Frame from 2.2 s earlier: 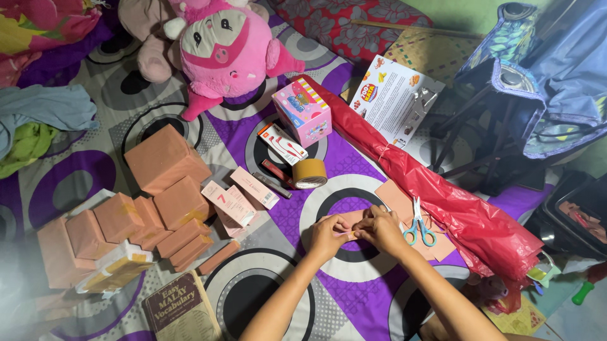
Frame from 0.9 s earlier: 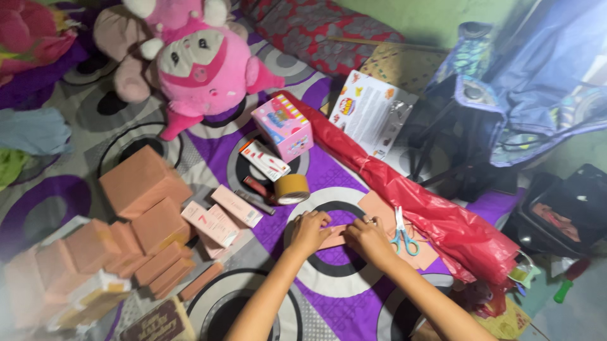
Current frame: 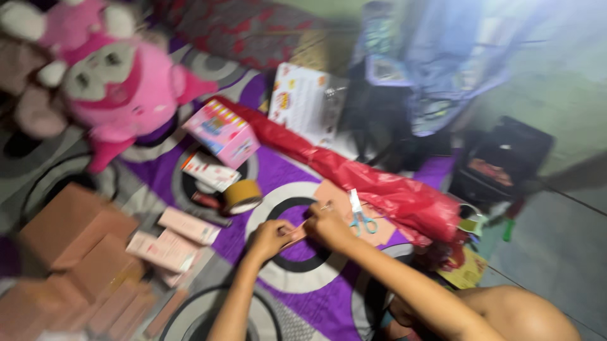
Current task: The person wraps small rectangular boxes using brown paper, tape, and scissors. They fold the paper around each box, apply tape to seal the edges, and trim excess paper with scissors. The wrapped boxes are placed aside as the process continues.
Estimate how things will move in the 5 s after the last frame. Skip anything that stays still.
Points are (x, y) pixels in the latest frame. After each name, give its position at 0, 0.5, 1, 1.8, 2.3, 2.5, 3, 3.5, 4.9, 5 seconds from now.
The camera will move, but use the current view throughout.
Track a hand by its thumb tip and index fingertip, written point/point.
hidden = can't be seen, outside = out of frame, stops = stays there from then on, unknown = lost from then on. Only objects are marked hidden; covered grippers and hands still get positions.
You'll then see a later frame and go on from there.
roll of brown packing tape: (242, 196) (242, 196) (242, 196) (242, 196) (248, 195) (278, 191) (294, 180) (308, 187) (313, 180) (314, 181)
slim box in brown wrapping paper: (296, 234) (291, 238) (289, 237) (285, 242) (281, 242) (293, 231) stops
left hand: (299, 234)/(295, 230) (301, 241)/(295, 234) (300, 245)/(292, 235) (294, 246)/(292, 243) (295, 245)/(284, 234) (263, 212)/(246, 203) (300, 194)/(276, 168) (278, 185)/(276, 172) (314, 209)/(295, 190) (306, 204)/(296, 193)
right hand: (306, 231)/(309, 226) (312, 234)/(308, 224) (312, 231)/(306, 221) (308, 235)/(303, 217) (262, 203)/(257, 177) (289, 205)/(295, 185) (303, 214)/(318, 181) (316, 221)/(319, 178) (328, 206)/(326, 197) (328, 208)/(326, 200)

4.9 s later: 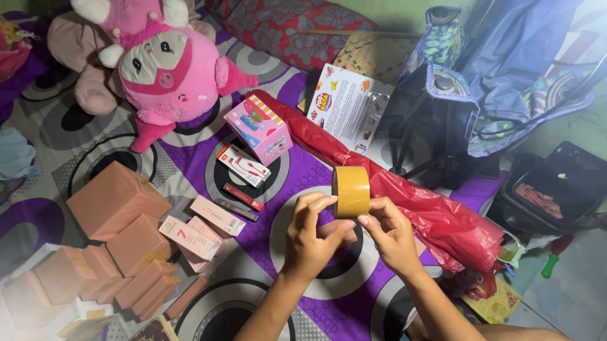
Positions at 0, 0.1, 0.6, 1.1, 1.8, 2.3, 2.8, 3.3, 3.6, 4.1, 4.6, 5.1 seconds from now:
roll of brown packing tape: (351, 191) (351, 192) (355, 194) (369, 200) (370, 210) (367, 207) (354, 212) (346, 205) (323, 204) (312, 204) (317, 204) (321, 205)
left hand: (347, 221)/(332, 199) (340, 215)/(332, 202) (338, 213)/(336, 208) (348, 217)/(348, 211) (351, 225)/(351, 219) (350, 221)/(346, 214) (344, 222)/(338, 220) (336, 212)/(331, 208) (314, 213)/(308, 212) (306, 214)/(298, 208) (312, 212)/(307, 209) (324, 218)/(320, 217)
right hand: (361, 218)/(360, 209) (361, 221)/(360, 212) (360, 227)/(363, 220) (373, 230)/(373, 224) (374, 240)/(376, 234) (373, 234)/(375, 230) (367, 228)/(370, 224) (357, 222)/(360, 219) (336, 219)/(339, 216) (325, 216)/(329, 211) (329, 215)/(334, 211) (332, 206)/(335, 202)

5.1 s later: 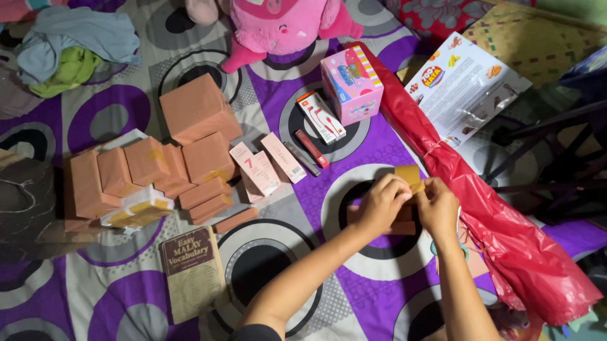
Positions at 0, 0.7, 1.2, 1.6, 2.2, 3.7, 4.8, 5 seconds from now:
roll of brown packing tape: (408, 179) (417, 183) (427, 184) (430, 174) (423, 171) (416, 161) stops
blue-handled scissors: (458, 242) (461, 220) (460, 230) (428, 215) (415, 200) hidden (491, 249) (491, 249)
small strip of brown tape: hidden hidden hidden hidden hidden (445, 214) (389, 216) (398, 209)
left hand: (406, 194)/(402, 192) (413, 167)/(409, 166) (405, 173)/(408, 173) (406, 176)/(409, 178) (397, 171)/(402, 174) (443, 212)/(441, 206) (382, 223)/(388, 213) (385, 225)/(392, 217)
right hand: (414, 184)/(419, 181) (444, 244)/(466, 214) (439, 234)/(455, 211) (428, 211)/(406, 217) (412, 197)/(399, 204) (450, 213)/(448, 217) (388, 239)/(400, 221) (394, 238)/(408, 214)

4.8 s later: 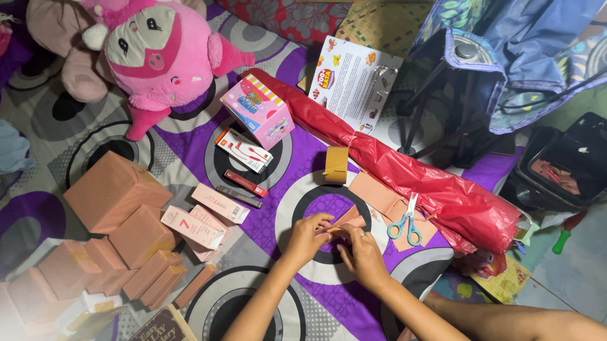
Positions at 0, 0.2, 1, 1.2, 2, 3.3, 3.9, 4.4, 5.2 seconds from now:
slim box in brown wrapping paper: (342, 225) (341, 229) (336, 232) (337, 234) (340, 233) (365, 256) (437, 313) outside outside
small strip of brown tape: (332, 225) (336, 216) (328, 203) (331, 209) (352, 208) (365, 211) (379, 229) (376, 228) (378, 238)
left hand: (330, 234)/(332, 223) (332, 235)/(335, 225) (329, 231)/(330, 226) (329, 232)/(330, 228) (332, 243)/(332, 237) (348, 245)/(341, 233) (372, 232)/(366, 217) (374, 240)/(365, 220) (373, 242)/(370, 233)
right hand: (340, 247)/(342, 227) (344, 244)/(346, 217) (340, 233)/(337, 206) (340, 231)/(339, 209) (358, 228)/(359, 210) (367, 210)/(384, 188) (386, 230)/(386, 225) (378, 233)/(383, 229) (390, 237)/(392, 235)

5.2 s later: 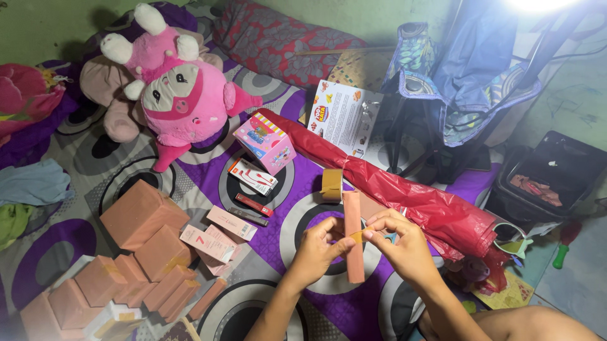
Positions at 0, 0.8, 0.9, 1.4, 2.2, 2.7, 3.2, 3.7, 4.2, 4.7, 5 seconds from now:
blue-handled scissors: (395, 234) (395, 234) (395, 234) (395, 234) (395, 234) (395, 234) (395, 234) (398, 234) (391, 224) (394, 246) (383, 256)
slim box in brown wrapping paper: (354, 237) (357, 241) (358, 242) (352, 218) (376, 231) (346, 198) (370, 217) (334, 217) (338, 222) (337, 223) (340, 229)
small strip of brown tape: (357, 237) (361, 240) (362, 241) (357, 225) (347, 204) (342, 193) hidden hidden hidden hidden hidden
left hand: (352, 240)/(351, 234) (354, 245)/(356, 233) (353, 247)/(356, 232) (354, 231)/(352, 211) (370, 232)/(365, 217) (327, 200)/(342, 194) (347, 221)/(325, 196) (345, 222)/(333, 209) (355, 226)/(341, 209) (343, 222)/(343, 214) (346, 227)/(349, 223)
right hand: (367, 235)/(369, 234) (367, 240)/(385, 231) (366, 238)/(377, 233) (357, 241)/(361, 213) (392, 236)/(391, 208) (359, 239)/(374, 207) (366, 224)/(374, 211) (399, 230)/(411, 223) (406, 241)/(402, 221) (380, 272)/(382, 236) (377, 296)/(365, 245)

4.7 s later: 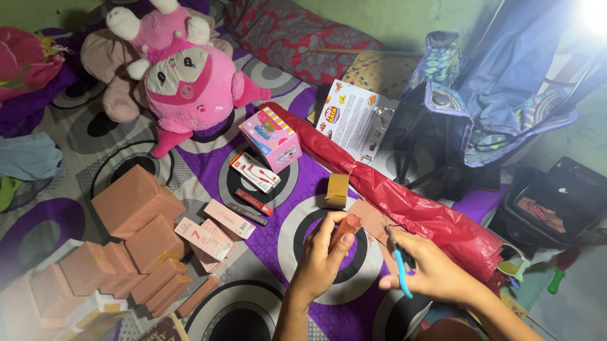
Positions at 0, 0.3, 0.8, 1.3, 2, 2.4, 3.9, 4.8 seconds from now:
blue-handled scissors: (398, 260) (385, 268) (387, 264) (391, 265) (394, 236) (392, 236) (384, 260) (382, 264)
slim box in brown wrapping paper: (345, 232) (348, 239) (352, 241) (353, 242) (363, 240) (362, 240) (346, 237) (345, 242)
left hand: (353, 232)/(352, 222) (356, 238)/(357, 233) (361, 243)/(361, 236) (364, 246)/(360, 233) (366, 245)/(362, 234) (363, 237)/(362, 236) (355, 242)/(356, 230) (358, 246)/(359, 236)
right hand: (383, 287)/(388, 249) (381, 314)/(370, 258) (381, 310)/(368, 255) (386, 305)/(391, 268) (370, 250)/(373, 240) (371, 248)/(380, 249) (376, 302)/(383, 263) (373, 301)/(382, 272)

